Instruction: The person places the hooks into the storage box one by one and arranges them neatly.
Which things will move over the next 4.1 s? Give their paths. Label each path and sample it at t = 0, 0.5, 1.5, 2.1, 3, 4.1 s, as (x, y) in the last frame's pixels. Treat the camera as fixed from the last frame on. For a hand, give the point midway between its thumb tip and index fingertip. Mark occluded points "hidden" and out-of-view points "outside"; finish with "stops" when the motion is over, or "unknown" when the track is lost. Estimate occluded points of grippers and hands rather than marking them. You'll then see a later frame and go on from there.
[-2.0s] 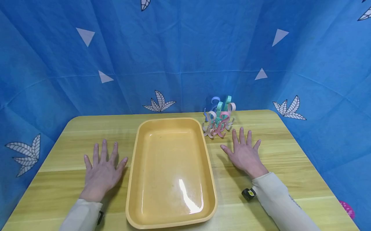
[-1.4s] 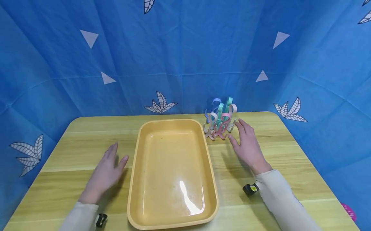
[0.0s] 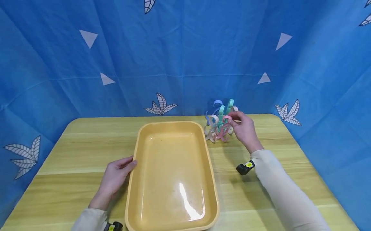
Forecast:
pink plastic hook: (223, 130) (227, 126) (214, 131) (183, 133) (167, 136) (160, 142)
right hand: (228, 117) (232, 112) (214, 114) (180, 119) (165, 123) (162, 130)

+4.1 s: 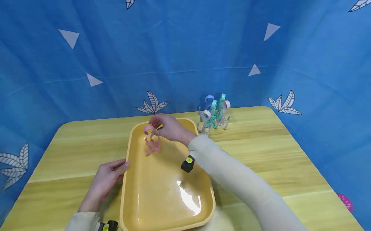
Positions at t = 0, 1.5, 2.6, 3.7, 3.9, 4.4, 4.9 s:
beige plastic hook: (205, 124) (205, 124) (202, 125) (205, 123) (205, 122) (204, 120) (194, 124)
right hand: (153, 129) (204, 108) (206, 112) (210, 109) (210, 109) (209, 106) (196, 111)

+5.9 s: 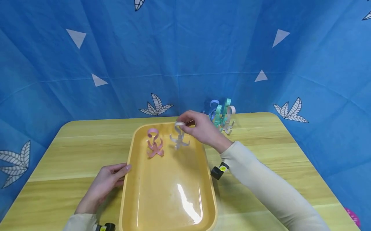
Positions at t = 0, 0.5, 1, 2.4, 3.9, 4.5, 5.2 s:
right hand: (180, 125) (181, 128) (183, 127) (224, 114) (233, 108) (236, 104) (241, 102)

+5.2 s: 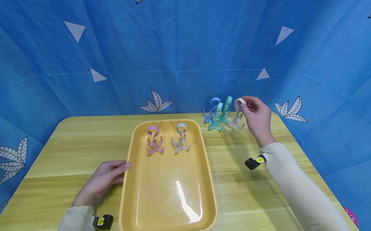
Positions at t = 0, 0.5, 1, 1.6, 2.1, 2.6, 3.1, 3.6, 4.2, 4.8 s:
beige plastic hook: (237, 115) (240, 117) (239, 122) (232, 130) (216, 139) (197, 148) (178, 152) (169, 156) (157, 161) (155, 167)
right hand: (242, 101) (245, 103) (244, 108) (235, 117) (220, 126) (198, 135) (177, 141) (167, 143) (156, 149) (153, 155)

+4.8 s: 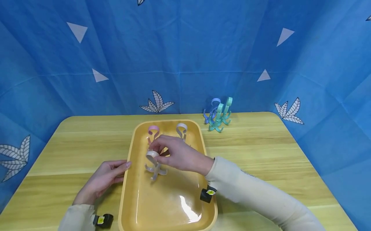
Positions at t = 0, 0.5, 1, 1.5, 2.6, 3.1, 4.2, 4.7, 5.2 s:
right hand: (154, 155) (156, 155) (163, 148) (174, 138) (197, 122) (205, 120) (222, 108) (224, 104) (222, 104)

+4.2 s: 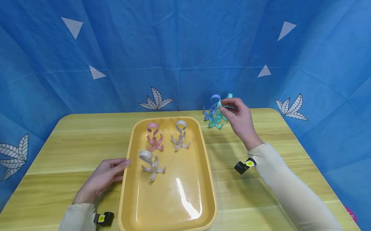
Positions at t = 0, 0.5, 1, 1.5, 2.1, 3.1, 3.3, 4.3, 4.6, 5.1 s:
teal plastic hook: (217, 116) (217, 116) (217, 116) (217, 116) (216, 116) (218, 120) (218, 122) (220, 129) (222, 131) (220, 135)
right hand: (222, 105) (224, 101) (222, 101) (221, 103) (220, 103) (223, 105) (224, 107) (223, 115) (223, 116) (221, 119)

